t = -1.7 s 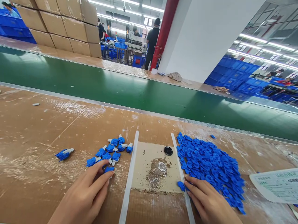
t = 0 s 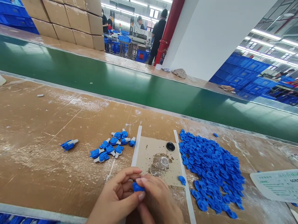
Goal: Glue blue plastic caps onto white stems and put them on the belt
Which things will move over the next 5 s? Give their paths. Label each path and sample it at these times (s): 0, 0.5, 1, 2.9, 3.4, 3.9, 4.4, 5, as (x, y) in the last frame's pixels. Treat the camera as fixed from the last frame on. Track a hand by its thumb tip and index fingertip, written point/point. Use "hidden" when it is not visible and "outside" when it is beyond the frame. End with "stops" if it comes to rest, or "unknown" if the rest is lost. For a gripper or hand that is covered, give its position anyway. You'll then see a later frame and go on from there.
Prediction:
white stem with blue head: (138, 187) (65, 159) (42, 169) stops
white stem with blue head: (103, 157) (103, 157) (102, 159) hidden (58, 153) stops
white stem with blue head: (95, 153) (95, 153) (95, 153) (95, 153) (95, 153) (92, 155) (113, 167) (138, 189)
blue plastic cap: hidden hidden hidden hidden hidden (179, 162) (164, 174) (149, 191)
left hand: (147, 192)/(141, 173) (68, 162)/(69, 154) (99, 164)/(102, 156) unknown
right hand: (145, 202)/(140, 184) (187, 166)/(184, 161) (181, 170)/(182, 157) (186, 154)/(183, 154) (187, 170)/(180, 165) (182, 168)/(183, 150) (166, 177)/(171, 157) (154, 200)/(159, 173)

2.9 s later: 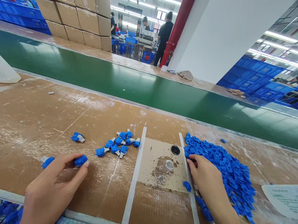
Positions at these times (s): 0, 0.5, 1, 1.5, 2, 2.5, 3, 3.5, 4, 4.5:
white stem with blue head: (101, 152) (101, 152) (97, 153) (118, 165) (143, 191) (139, 189) (80, 158) (71, 145) stops
white stem with blue head: (115, 149) (115, 149) (115, 149) (115, 149) (115, 149) (115, 149) (115, 149) (115, 149) (133, 158) (154, 185)
blue plastic cap: hidden hidden (185, 166) (169, 177) (154, 193) hidden hidden hidden hidden hidden
blue plastic cap: (187, 185) (187, 185) (187, 185) (187, 185) (187, 185) (187, 185) (188, 185) (187, 188) (176, 172) (171, 182)
right hand: (191, 158)/(187, 157) (191, 175)/(184, 169) (187, 172)/(189, 153) (172, 180)/(177, 160) (159, 203)/(165, 175) (141, 199)/(149, 184) (188, 188)/(185, 178) (191, 200)/(183, 187) (177, 177)/(182, 163) (172, 189)/(175, 171)

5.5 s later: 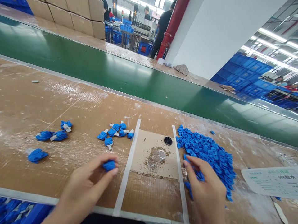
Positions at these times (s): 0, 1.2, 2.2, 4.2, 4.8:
white stem with blue head: (109, 166) (67, 145) stops
white stem with blue head: (109, 142) (109, 146) (140, 172) (69, 139) (69, 139)
white stem with blue head: (102, 136) (102, 136) (102, 136) hidden (102, 156)
blue plastic cap: hidden (175, 159) (146, 176) hidden hidden
left hand: (114, 167)/(115, 158) (109, 147)/(111, 144) (143, 176)/(145, 164) unknown
right hand: (183, 165)/(183, 159) (176, 163)/(172, 152) (147, 181)/(152, 164) (192, 154)/(188, 153) (190, 157)/(187, 157)

